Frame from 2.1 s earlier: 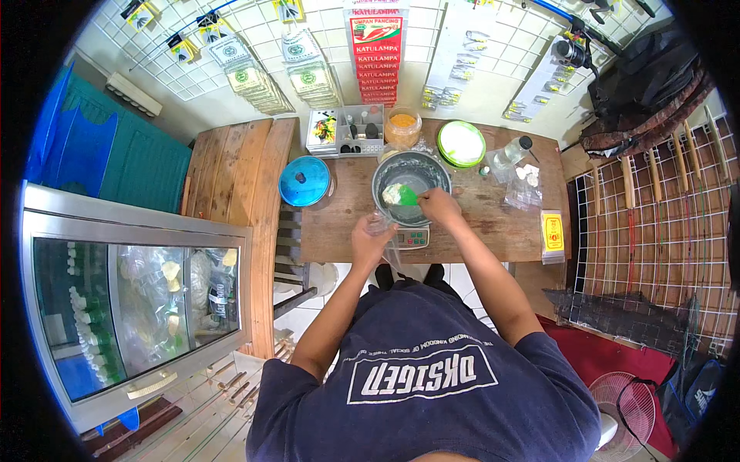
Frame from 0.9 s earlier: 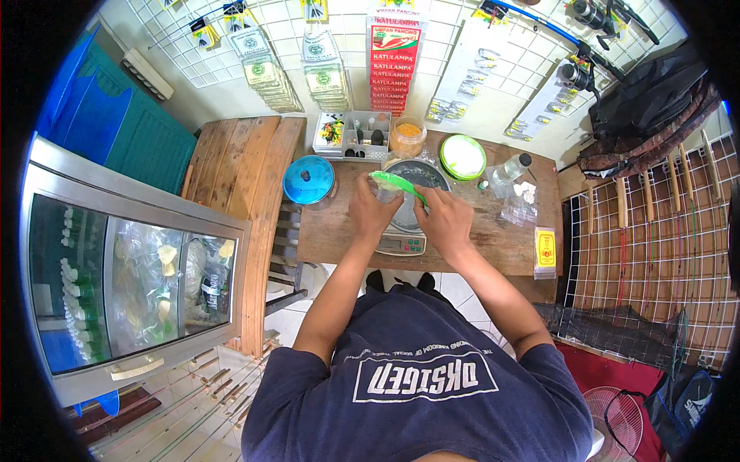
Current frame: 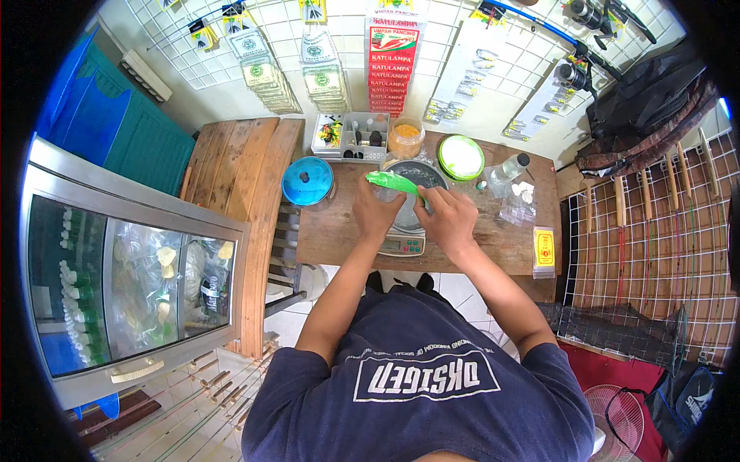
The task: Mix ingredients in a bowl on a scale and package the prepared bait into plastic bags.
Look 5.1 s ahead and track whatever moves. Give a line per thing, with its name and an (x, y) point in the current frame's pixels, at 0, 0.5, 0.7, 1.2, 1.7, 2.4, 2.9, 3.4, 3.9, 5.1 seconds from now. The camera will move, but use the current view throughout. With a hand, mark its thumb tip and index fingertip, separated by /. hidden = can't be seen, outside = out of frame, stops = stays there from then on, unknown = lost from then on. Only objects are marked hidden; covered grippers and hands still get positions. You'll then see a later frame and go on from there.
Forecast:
green plastic scoop: (394, 182) (395, 182) (398, 181) (400, 180) (399, 181) (402, 183) (421, 172) (406, 200) (416, 211) (416, 211)
small clear plastic bag: (385, 194) (385, 193) (386, 189) (386, 188) (385, 189) (387, 189) (383, 190) (380, 194) (389, 195) (403, 187)
left hand: (402, 194)/(372, 175) (403, 193)/(371, 174) (401, 192)/(372, 172) (397, 191)/(381, 178) (401, 191)/(374, 177) (404, 194)/(375, 176) (402, 193)/(370, 181) (404, 195)/(362, 181) (413, 204)/(370, 178) (407, 207)/(407, 197)
right hand: (421, 200)/(424, 196) (421, 196)/(427, 194) (421, 197)/(428, 196) (423, 197)/(432, 198) (422, 198)/(431, 200) (425, 199)/(431, 196) (447, 188)/(453, 183) (418, 199)/(424, 194) (402, 205)/(399, 186) (417, 186)/(416, 182)

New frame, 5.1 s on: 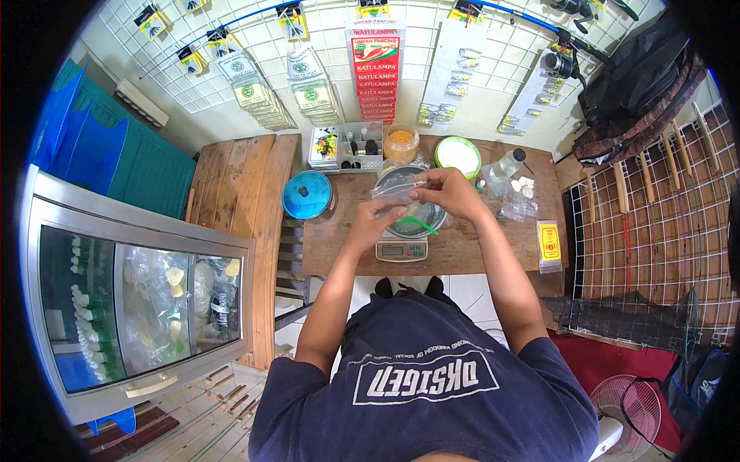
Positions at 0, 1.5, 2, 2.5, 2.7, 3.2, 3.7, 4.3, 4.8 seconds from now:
small clear plastic bag: (399, 194) (412, 200) (427, 204) (474, 203) (503, 201) (527, 211) (523, 208) (523, 211) hidden
left hand: (404, 213)/(404, 204) (399, 194)/(399, 194) (411, 201)/(409, 201) (471, 214)/(474, 200) (482, 216)/(484, 206) (520, 217)/(516, 209) (526, 192)/(529, 184) (510, 217)/(516, 205) (510, 246)/(511, 235)
right hand: (412, 192)/(411, 187) (432, 190)/(432, 187) (447, 206)/(447, 192) (480, 209)/(479, 205) (519, 197)/(516, 194) (540, 213)/(535, 210) (523, 220)/(522, 223) (523, 223)/(521, 226) (514, 233)/(511, 235)

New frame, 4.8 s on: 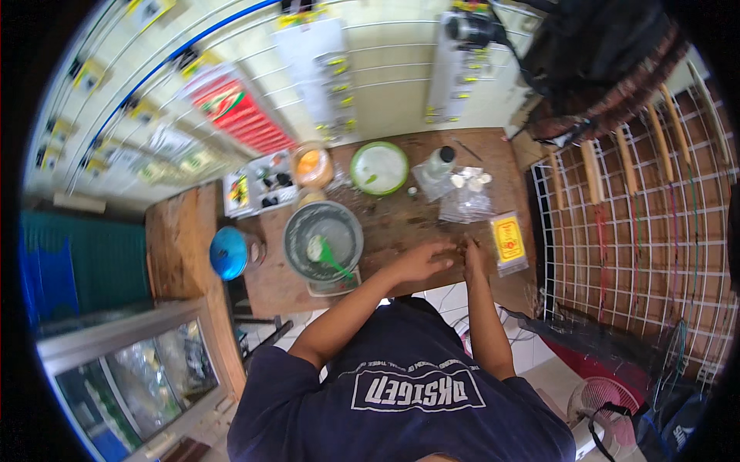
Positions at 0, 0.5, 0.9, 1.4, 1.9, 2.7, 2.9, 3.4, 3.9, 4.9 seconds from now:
green plastic scoop: (324, 253) (317, 252) (339, 266) (359, 262) (343, 244) (380, 175) (382, 176) (382, 180) (381, 174) (379, 173)
left hand: (449, 264)/(451, 247) (280, 250)/(275, 243) (298, 255)/(301, 246) (301, 259)/(306, 253) (296, 251)/(301, 249) (300, 266)/(305, 256) stops
right hand: (464, 232)/(463, 234) (333, 261)/(340, 257) (357, 257)/(360, 258) (366, 239)/(371, 242) (362, 232)/(366, 230) (401, 173)/(399, 169) (403, 172)/(401, 168) (399, 181)/(410, 181) (400, 176)/(407, 174) (397, 178)/(404, 177)

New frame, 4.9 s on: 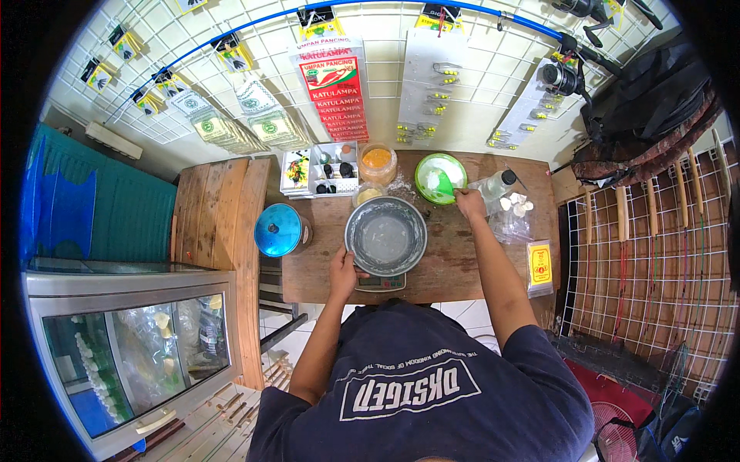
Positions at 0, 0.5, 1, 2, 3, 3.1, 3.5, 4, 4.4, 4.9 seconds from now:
green plastic scoop: (441, 182) (441, 181) (418, 205) (383, 243) (391, 248) (387, 238) (390, 154) (379, 162) stops
right hand: (455, 191)/(459, 192) (455, 193)/(457, 192) (443, 211)/(443, 207) (406, 257)/(401, 247) (410, 252)/(409, 242) (411, 240)/(411, 230) (411, 159)/(417, 158) (392, 155)/(395, 152) (387, 156)/(391, 151) (398, 151)/(408, 148)

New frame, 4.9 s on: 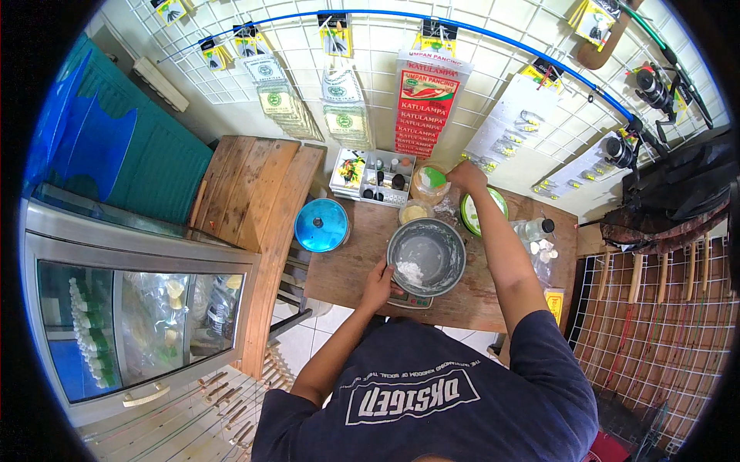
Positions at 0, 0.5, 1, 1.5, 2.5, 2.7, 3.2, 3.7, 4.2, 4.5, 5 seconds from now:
green plastic scoop: (432, 178) (443, 175) (437, 241) (427, 275) (438, 215) (428, 213) (415, 217) (415, 218) (428, 216) (434, 215) (444, 220)
grey mixing bowl: (425, 258) (426, 257) (425, 258) (426, 260) (420, 271) stops
right hand: (450, 176)/(458, 175) (461, 176)/(468, 178) (462, 234)/(461, 229) (442, 268)/(439, 265) (459, 216)/(464, 213) (447, 209)/(454, 207) (435, 213)/(442, 211) (432, 216)/(440, 213) (443, 216)/(450, 222) (449, 215)/(452, 218) (466, 220)/(467, 220)

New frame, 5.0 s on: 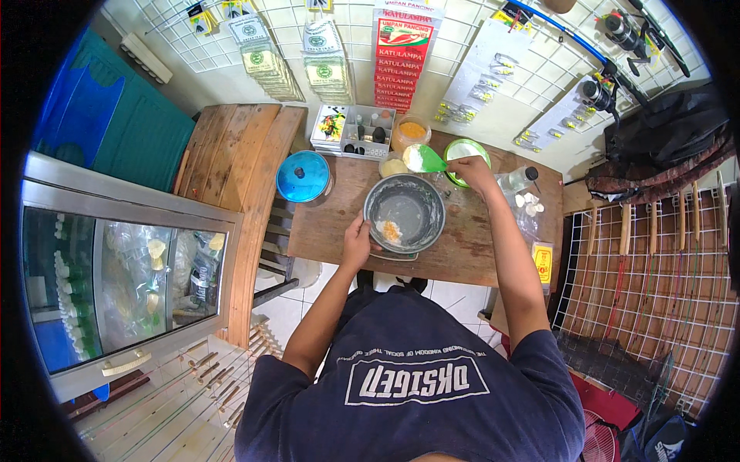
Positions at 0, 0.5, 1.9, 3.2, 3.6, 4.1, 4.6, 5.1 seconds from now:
green plastic scoop: (424, 159) (404, 221) (407, 202) stops
clear bottle: (513, 182) (513, 182) (513, 182) (475, 230) (437, 238) (413, 234) (364, 217) (353, 216)
black bottle cap: (531, 173) (531, 173) (531, 173) (519, 225) (480, 234) (491, 241) (426, 220) (407, 219)
left hand: (367, 221)/(368, 207) (367, 213)/(372, 202) (369, 228)/(360, 219) (496, 254)/(494, 210) (452, 271)/(476, 234) (424, 268)/(446, 232) (375, 251)/(384, 212) (359, 250)/(364, 216)
right hand: (448, 167)/(448, 169) (421, 221)/(419, 217) (438, 187)/(443, 181) (504, 228)/(519, 221) (493, 257)/(493, 217) (490, 256)/(484, 226) (422, 236)/(423, 203) (404, 233)/(404, 203)

